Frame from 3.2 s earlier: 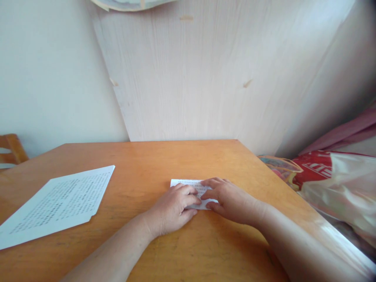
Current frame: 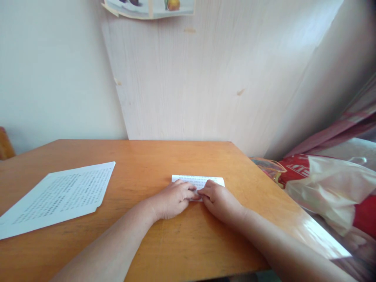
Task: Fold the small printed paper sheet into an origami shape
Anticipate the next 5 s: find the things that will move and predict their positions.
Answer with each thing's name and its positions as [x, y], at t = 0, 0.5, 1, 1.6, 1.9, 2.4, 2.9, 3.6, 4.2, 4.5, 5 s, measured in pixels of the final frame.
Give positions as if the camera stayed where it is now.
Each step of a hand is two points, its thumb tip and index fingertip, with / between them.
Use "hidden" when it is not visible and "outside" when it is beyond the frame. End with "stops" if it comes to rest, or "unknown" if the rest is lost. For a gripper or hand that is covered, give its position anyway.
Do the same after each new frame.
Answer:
left hand: [188, 200]/[204, 202] [180, 183]/[185, 181] [172, 182]/[174, 181] [165, 185]/[171, 183] [169, 184]/[173, 184] [171, 189]/[169, 190] [171, 191]/[172, 191] [170, 191]/[174, 190] [170, 191]/[174, 190] [170, 191]/[173, 190] [190, 186]/[191, 188]

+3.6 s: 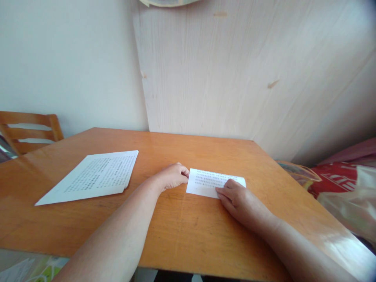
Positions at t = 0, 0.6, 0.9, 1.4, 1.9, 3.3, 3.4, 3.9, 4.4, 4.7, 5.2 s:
left hand: [187, 183]/[191, 183] [187, 183]/[191, 182] [188, 183]/[190, 183] [208, 181]/[209, 183] [213, 190]/[213, 191] [213, 189]/[222, 182] [213, 188]/[222, 183] [217, 192]/[222, 184] [217, 193]/[225, 183] [215, 192]/[223, 180] [213, 192]/[219, 180]
right hand: [221, 195]/[220, 201] [221, 195]/[220, 201] [221, 195]/[219, 201] [221, 194]/[221, 201] [222, 194]/[219, 199] [228, 196]/[223, 190] [228, 196]/[222, 190] [228, 193]/[224, 189] [224, 177]/[218, 170] [214, 187]/[211, 175] [211, 190]/[213, 174]

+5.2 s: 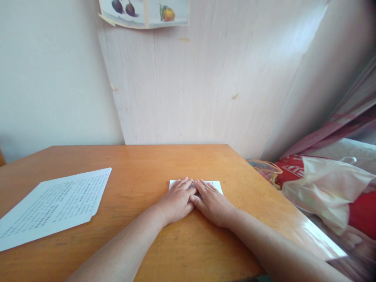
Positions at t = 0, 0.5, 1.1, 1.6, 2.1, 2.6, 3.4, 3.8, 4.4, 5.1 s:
left hand: [195, 201]/[200, 188] [197, 200]/[200, 189] [198, 201]/[199, 192] [197, 200]/[200, 187] [197, 199]/[197, 184] [199, 199]/[193, 182] [196, 199]/[189, 181] [188, 199]/[180, 180] [175, 187]/[167, 181] [190, 193]/[190, 181]
right hand: [191, 199]/[193, 183] [197, 196]/[200, 184] [213, 185]/[213, 183] [202, 194]/[194, 185] [199, 194]/[196, 183] stops

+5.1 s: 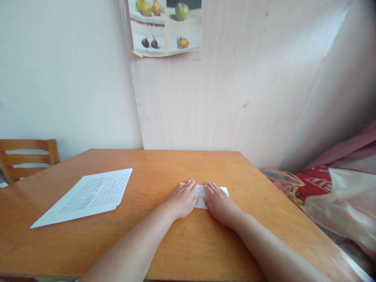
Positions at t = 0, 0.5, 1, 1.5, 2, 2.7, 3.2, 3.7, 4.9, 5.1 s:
small printed paper sheet: [203, 197] [203, 196] [203, 197] [204, 197] [204, 196] [204, 197] [204, 198] [203, 204] [194, 184] [194, 184]
left hand: [198, 195]/[198, 184] [199, 195]/[199, 185] [198, 196]/[197, 185] [198, 196]/[197, 185] [198, 196]/[197, 184] [180, 185]/[182, 180] [182, 189]/[182, 188] [182, 191]/[181, 188] [185, 179]/[185, 181] [187, 181]/[188, 183]
right hand: [206, 197]/[206, 186] [206, 191]/[206, 180] [209, 195]/[211, 186] [222, 193]/[221, 189] [227, 187]/[223, 185] [223, 193]/[219, 186] [223, 194]/[218, 188] [226, 190]/[218, 185] [202, 180]/[198, 176] [197, 183]/[194, 179]

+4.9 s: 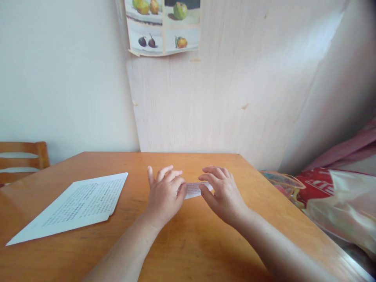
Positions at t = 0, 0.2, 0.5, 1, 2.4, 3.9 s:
small printed paper sheet: [196, 190] [195, 191] [194, 192] [195, 193] [184, 188] [194, 188]
left hand: [185, 185]/[186, 187] [188, 187]/[189, 190] [191, 189]/[192, 192] [193, 189]/[193, 194] [180, 181]/[182, 186] [179, 186]/[182, 189]
right hand: [204, 186]/[200, 182] [198, 189]/[195, 185] [199, 189]/[196, 190] [199, 189]/[197, 191] [222, 177]/[219, 177] [209, 185]/[206, 185]

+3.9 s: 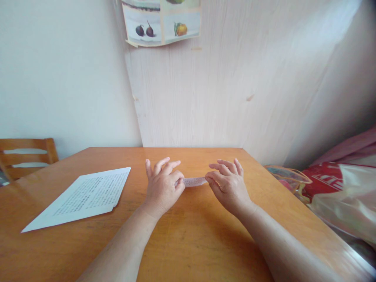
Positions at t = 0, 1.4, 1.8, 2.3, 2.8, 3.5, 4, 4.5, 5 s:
small printed paper sheet: [194, 182] [200, 181] [195, 182] [190, 183] [194, 196] [194, 199] [191, 195] [191, 195] [191, 198]
left hand: [179, 180]/[182, 182] [184, 174]/[187, 171] [183, 175]/[181, 170] [183, 173]/[179, 172] [178, 188]/[180, 181] [182, 206]/[184, 202] [181, 206]/[185, 202] [181, 207]/[185, 203] [188, 204]/[186, 208]
right hand: [209, 178]/[207, 179] [213, 172]/[214, 178] [207, 184]/[206, 185] [205, 193]/[202, 195] [204, 212]/[200, 214] [217, 208]/[207, 205] [206, 194]/[209, 199] [207, 194]/[209, 196] [209, 197]/[212, 197]

